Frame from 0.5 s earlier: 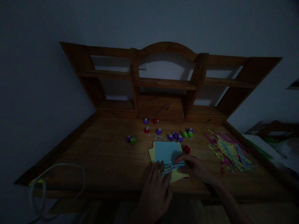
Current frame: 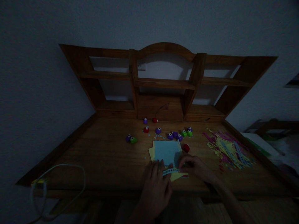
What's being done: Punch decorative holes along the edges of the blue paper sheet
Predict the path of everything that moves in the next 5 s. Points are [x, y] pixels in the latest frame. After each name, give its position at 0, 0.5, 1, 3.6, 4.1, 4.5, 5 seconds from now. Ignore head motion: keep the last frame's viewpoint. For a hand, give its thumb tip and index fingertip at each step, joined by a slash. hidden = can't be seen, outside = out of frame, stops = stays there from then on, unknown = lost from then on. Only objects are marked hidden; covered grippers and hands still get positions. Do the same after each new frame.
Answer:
blue paper sheet: [167, 154] [167, 154] [167, 154] [155, 150] [167, 146] [164, 153] [164, 156]
left hand: [170, 182]/[172, 169] [171, 182]/[174, 170] [171, 183]/[175, 167] [152, 159]/[152, 156] [156, 160]/[158, 160] [163, 167]/[162, 163] [163, 173]/[162, 169]

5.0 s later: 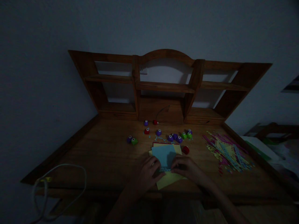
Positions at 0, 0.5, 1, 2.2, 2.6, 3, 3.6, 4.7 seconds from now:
left hand: [163, 173]/[162, 169] [166, 171]/[164, 171] [165, 170]/[163, 171] [161, 170]/[161, 165] [166, 174]/[163, 166] [165, 174]/[163, 166] [167, 176]/[163, 166] [171, 173]/[163, 165]
right hand: [172, 172]/[172, 170] [171, 170]/[172, 170] [171, 169]/[171, 169] [171, 171]/[172, 168] [173, 173]/[173, 168] [178, 172]/[178, 168] [178, 172]/[177, 168] [183, 189]/[171, 178]

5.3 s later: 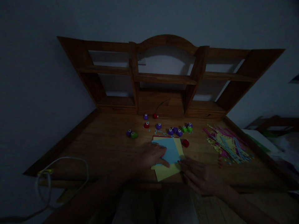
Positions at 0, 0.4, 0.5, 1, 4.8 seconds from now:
left hand: [169, 168]/[162, 158] [171, 173]/[172, 165] [173, 179]/[175, 173] [166, 183]/[168, 173] [162, 181]/[166, 167]

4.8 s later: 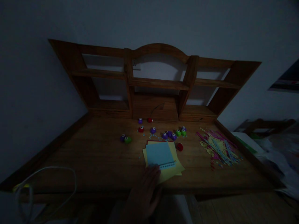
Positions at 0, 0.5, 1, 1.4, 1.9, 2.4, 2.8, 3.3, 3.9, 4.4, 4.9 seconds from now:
left hand: [157, 188]/[161, 172] [157, 188]/[162, 172] [159, 190]/[166, 175] [160, 192]/[167, 175] [157, 195]/[165, 178] [147, 195]/[156, 180] [142, 195]/[152, 181] [136, 186]/[144, 171] [158, 166]/[157, 163] [151, 168]/[154, 164] [148, 167]/[149, 168]

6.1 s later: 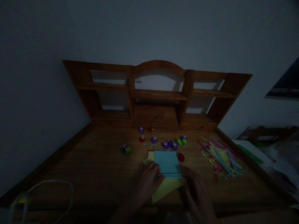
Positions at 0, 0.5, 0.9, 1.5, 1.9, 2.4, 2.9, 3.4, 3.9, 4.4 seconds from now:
left hand: [162, 176]/[160, 176] [167, 175]/[162, 169] [166, 175]/[162, 172] [159, 177]/[161, 175] [153, 177]/[161, 176] [154, 173]/[162, 176] [152, 174]/[158, 170] [154, 171]/[157, 166] [151, 170]/[157, 166] [151, 169]/[158, 167]
right hand: [187, 185]/[184, 171] [176, 176]/[172, 167] [176, 178]/[170, 168] [183, 181]/[173, 169] [186, 183]/[174, 173] [186, 180]/[175, 173] [166, 177]/[162, 172] [160, 179]/[156, 177] [154, 178]/[153, 177] [154, 178]/[153, 178]

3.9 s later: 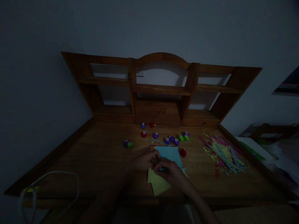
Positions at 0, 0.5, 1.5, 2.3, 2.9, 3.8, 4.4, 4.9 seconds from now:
right hand: [156, 172]/[155, 171] [156, 172]/[155, 172] [156, 173]/[156, 172] [157, 175]/[157, 170] [160, 174]/[159, 169] [162, 175]/[161, 167] [161, 174]/[162, 172] [163, 175]/[162, 171]

